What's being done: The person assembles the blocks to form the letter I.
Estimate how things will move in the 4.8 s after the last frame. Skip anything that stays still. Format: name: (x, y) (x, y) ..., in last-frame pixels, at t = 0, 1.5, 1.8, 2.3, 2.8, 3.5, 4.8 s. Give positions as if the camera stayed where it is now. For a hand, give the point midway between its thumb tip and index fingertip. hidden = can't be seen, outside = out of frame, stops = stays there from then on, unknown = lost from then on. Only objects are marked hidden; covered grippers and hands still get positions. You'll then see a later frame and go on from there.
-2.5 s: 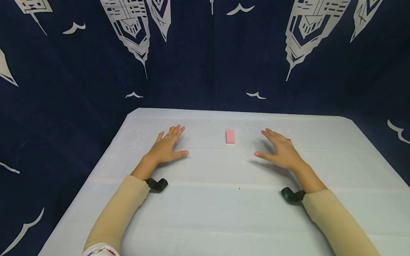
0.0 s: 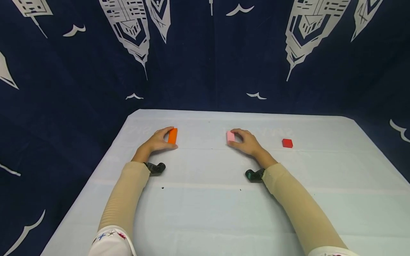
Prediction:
orange rectangular block: (173, 136) (177, 137) (182, 138) (190, 142) (197, 145) (208, 149) (224, 158)
left hand: (180, 136) (185, 138) (189, 139) (197, 142) (205, 146) (216, 150) (233, 159)

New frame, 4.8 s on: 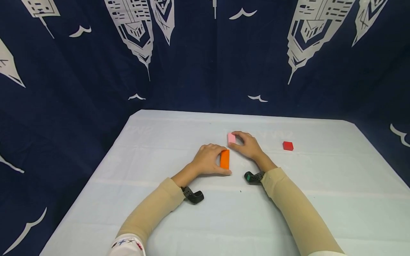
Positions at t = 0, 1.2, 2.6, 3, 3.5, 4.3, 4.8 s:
pink rectangular block: hidden (233, 139) (233, 140) (232, 143) (231, 149) (230, 160) (228, 165)

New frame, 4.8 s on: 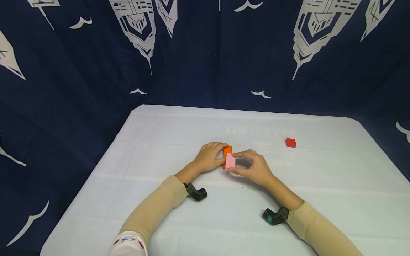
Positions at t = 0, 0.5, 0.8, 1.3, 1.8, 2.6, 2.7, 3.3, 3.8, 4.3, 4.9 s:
pink rectangular block: (231, 161) (230, 166) (229, 171) (228, 175) stops
left hand: (234, 151) (233, 151) (233, 151) (233, 151) (233, 151) (233, 151) (233, 151) (233, 151) (233, 151) (233, 152) (232, 164)
right hand: (235, 164) (235, 167) (234, 173) (232, 178) stops

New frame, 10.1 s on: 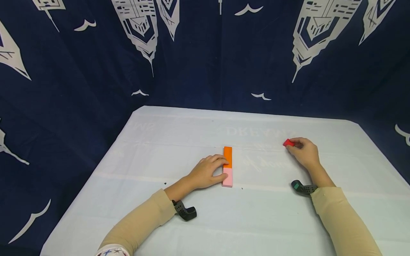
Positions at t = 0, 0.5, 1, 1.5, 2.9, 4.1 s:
small red square block: (288, 143) (277, 142) (265, 141) (253, 140) (230, 141) (228, 142)
right hand: (294, 143) (282, 142) (270, 141) (258, 140) (235, 140) (233, 141)

